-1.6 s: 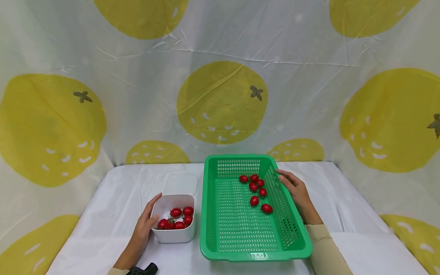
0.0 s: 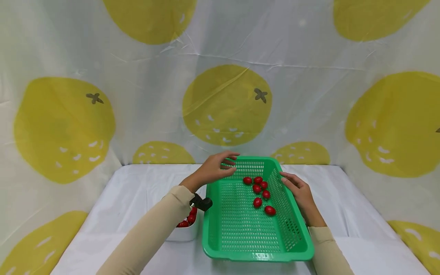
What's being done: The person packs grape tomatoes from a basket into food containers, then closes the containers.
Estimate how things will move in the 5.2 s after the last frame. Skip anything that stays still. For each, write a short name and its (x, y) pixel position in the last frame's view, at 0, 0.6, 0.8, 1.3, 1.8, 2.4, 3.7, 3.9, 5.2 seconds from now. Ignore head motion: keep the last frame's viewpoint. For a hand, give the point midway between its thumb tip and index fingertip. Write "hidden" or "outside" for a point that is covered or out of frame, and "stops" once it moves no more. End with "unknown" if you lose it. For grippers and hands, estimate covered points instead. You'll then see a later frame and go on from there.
red grape tomato: (258, 202) (258, 202) (258, 202) (258, 202) (258, 202) (257, 205) (257, 206) (257, 203) (265, 188)
left hand: (242, 163) (261, 175) (266, 182) (265, 193) (264, 199) (265, 206) (263, 209) (264, 205) (274, 191)

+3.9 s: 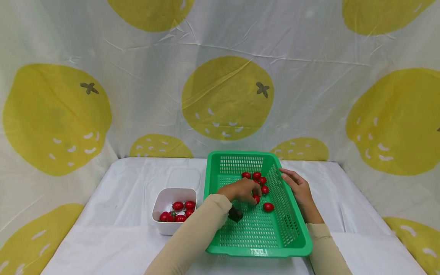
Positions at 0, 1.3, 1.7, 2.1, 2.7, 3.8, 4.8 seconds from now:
red grape tomato: (256, 199) (265, 185) (263, 181) (256, 176) (231, 174) (181, 197) (184, 207)
left hand: (263, 201) (274, 188) (271, 183) (263, 178) (237, 175) (185, 199) (188, 195)

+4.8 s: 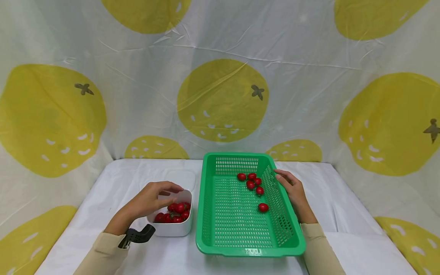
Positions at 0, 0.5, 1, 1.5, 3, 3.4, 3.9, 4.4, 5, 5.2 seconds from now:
left hand: (184, 196) (199, 186) (219, 175) (246, 172) (269, 193) (269, 197) (269, 205) (272, 207) (271, 210) (271, 211)

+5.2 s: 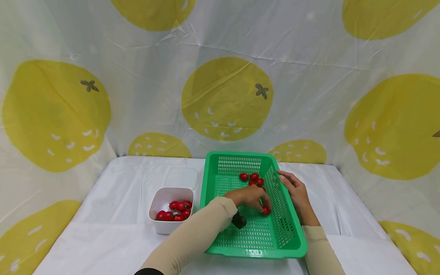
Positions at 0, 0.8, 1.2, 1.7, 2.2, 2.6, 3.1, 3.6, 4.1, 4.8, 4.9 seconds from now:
red grape tomato: (265, 211) (265, 212) (265, 209) (265, 206) (266, 204) (268, 198) (268, 196) (255, 202) (234, 199) (187, 196) (182, 196)
left hand: (272, 212) (273, 217) (272, 214) (272, 210) (273, 207) (275, 201) (277, 200) (263, 207) (242, 204) (195, 198) (190, 199)

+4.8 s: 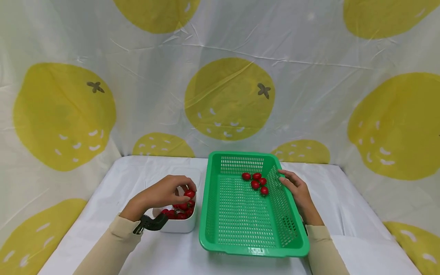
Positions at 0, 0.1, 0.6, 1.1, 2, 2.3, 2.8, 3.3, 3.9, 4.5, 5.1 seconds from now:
red grape tomato: (189, 195) (185, 195) (171, 196) (167, 205) stops
left hand: (197, 196) (192, 197) (178, 199) (176, 197) (219, 170) (240, 159) (257, 156) (259, 158) (257, 165) (256, 171) (255, 176)

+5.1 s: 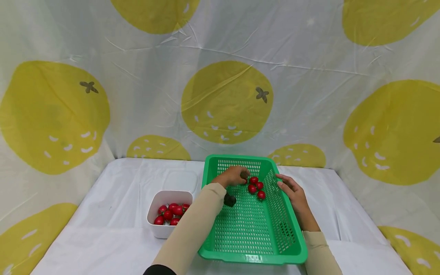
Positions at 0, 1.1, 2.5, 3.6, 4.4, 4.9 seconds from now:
red grape tomato: (243, 181) (243, 183) (243, 182) (249, 176) (252, 168) (243, 170)
left hand: (253, 179) (249, 187) (250, 185) (257, 178) (260, 170) (251, 171)

